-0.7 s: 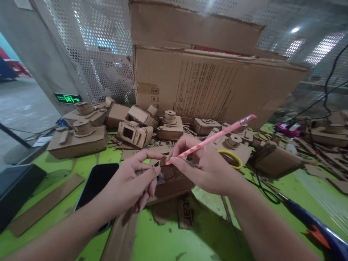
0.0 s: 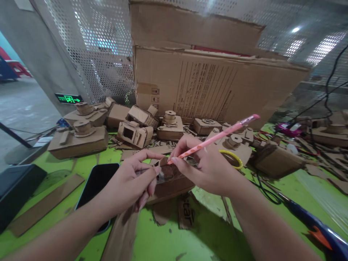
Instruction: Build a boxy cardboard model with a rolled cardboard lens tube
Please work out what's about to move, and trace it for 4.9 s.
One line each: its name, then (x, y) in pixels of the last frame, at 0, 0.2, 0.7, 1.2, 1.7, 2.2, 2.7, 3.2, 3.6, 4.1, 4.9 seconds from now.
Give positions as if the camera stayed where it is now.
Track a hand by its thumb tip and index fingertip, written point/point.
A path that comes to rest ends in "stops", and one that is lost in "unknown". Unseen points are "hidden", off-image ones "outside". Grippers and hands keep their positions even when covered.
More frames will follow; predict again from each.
pink pencil: (213, 140) (212, 141) (213, 140) (224, 137) (219, 137) (218, 141) (218, 142) (217, 143) (215, 142) (215, 142) (239, 165)
clear plastic stencil ruler: (162, 175) (162, 175) (162, 176) (164, 173) (165, 188) (161, 189) (162, 189) (164, 191) (165, 191) (165, 192) (164, 178)
left hand: (164, 166)/(163, 159) (164, 166)/(163, 160) (165, 166)/(163, 159) (165, 166)/(160, 157) (159, 153)/(145, 144) (166, 168)/(165, 152) (164, 169)/(169, 156) (164, 170)/(167, 158) (165, 171)/(167, 157) (164, 170)/(166, 157) (152, 158)/(155, 155)
right hand: (173, 162)/(177, 161) (172, 161)/(176, 162) (173, 162)/(177, 161) (179, 156)/(183, 158) (178, 152)/(182, 157) (177, 154)/(181, 159) (177, 155)/(181, 160) (176, 158)/(181, 160) (176, 160)/(181, 161) (175, 157)/(180, 160) (181, 151)/(175, 154)

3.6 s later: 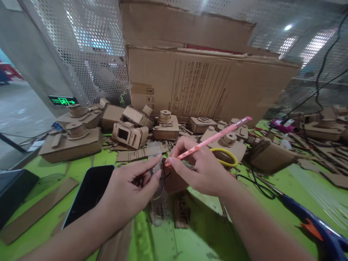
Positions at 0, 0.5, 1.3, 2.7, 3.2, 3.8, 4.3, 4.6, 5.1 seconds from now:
pink pencil: (208, 141) (207, 141) (230, 164) (234, 167) (218, 151) (209, 147) (206, 146) stops
clear plastic stencil ruler: (159, 192) (159, 193) (157, 179) (157, 183) (156, 181) stops
left hand: (159, 172)/(162, 158) (158, 170)/(161, 157) (145, 160)/(148, 157) (163, 181)/(148, 193) (163, 179)/(155, 189) (160, 176)/(153, 188) (158, 173)/(153, 183) stops
right hand: (169, 160)/(175, 161) (169, 158)/(173, 160) (173, 152)/(168, 154) (183, 148)/(173, 160) (169, 160)/(170, 161) (166, 161)/(169, 164) stops

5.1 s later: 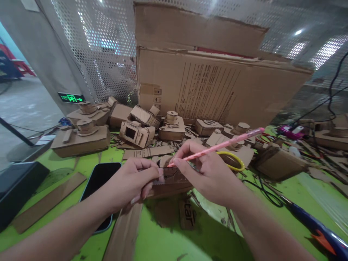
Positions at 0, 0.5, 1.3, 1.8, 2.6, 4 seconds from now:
pink pencil: (216, 148) (219, 145) (214, 147) (213, 147) (244, 134) (191, 152)
clear plastic stencil ruler: (164, 178) (163, 177) (163, 177) (164, 177) (184, 213) (181, 219)
boxy cardboard camera model with lens tube: (171, 184) (171, 184) (171, 184) (171, 184) (171, 184) (175, 176)
left hand: (166, 174)/(161, 182) (166, 175)/(161, 184) (165, 174)/(161, 183) (166, 173)/(161, 183) (169, 205)/(158, 215) (167, 175)/(168, 154)
right hand: (174, 161)/(177, 165) (176, 160)/(181, 164) (174, 159)/(177, 165) (175, 157)/(177, 164) (195, 138)/(197, 144) (197, 173)/(199, 173)

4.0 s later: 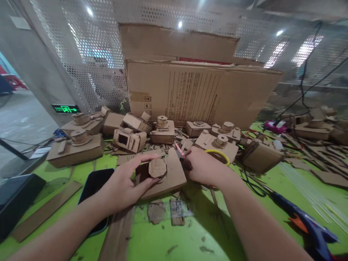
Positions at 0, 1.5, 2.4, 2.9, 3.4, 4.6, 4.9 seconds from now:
pink pencil: (182, 154) (169, 184) stops
boxy cardboard camera model with lens tube: (162, 176) (157, 178) (153, 185) (154, 186) stops
green utility knife: hidden (188, 144) (196, 156) (197, 159) (196, 159) (185, 150) (185, 154)
left hand: (156, 176)/(157, 158) (150, 183)/(158, 165) (152, 176)/(155, 159) (153, 176)/(156, 161) (153, 177)/(156, 160) stops
right hand: (187, 173)/(189, 173) (179, 144)/(177, 136) (164, 153)/(167, 156) (162, 159)/(167, 162) (162, 158)/(167, 162) (148, 153)/(159, 165) (149, 155)/(161, 166)

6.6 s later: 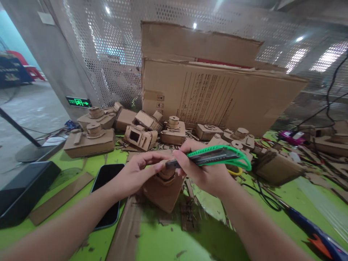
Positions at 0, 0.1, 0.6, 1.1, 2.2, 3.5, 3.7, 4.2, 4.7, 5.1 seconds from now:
green utility knife: (209, 157) (209, 158) (210, 158) (211, 162) (212, 164) (205, 165) (204, 161) (200, 164) (213, 155) (210, 156)
right hand: (172, 154)/(179, 167) (172, 154)/(179, 167) (172, 154)/(178, 168) (172, 155)/(178, 171) (175, 156)/(181, 173) (168, 159)/(176, 173) (166, 157)/(174, 172) (164, 159)/(171, 172) (177, 147)/(183, 161) (176, 150)/(182, 162)

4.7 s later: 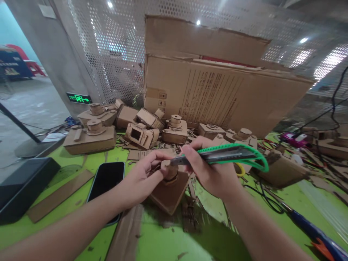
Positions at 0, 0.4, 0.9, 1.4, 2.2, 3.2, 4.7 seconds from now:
green utility knife: (219, 155) (215, 156) (211, 160) (215, 155) (214, 160) (211, 155) (214, 163)
right hand: (181, 146)/(187, 161) (180, 149)/(185, 162) (170, 156)/(180, 168) (179, 149)/(184, 161) (175, 152)/(183, 170) (172, 153)/(182, 166) (176, 153)/(184, 171)

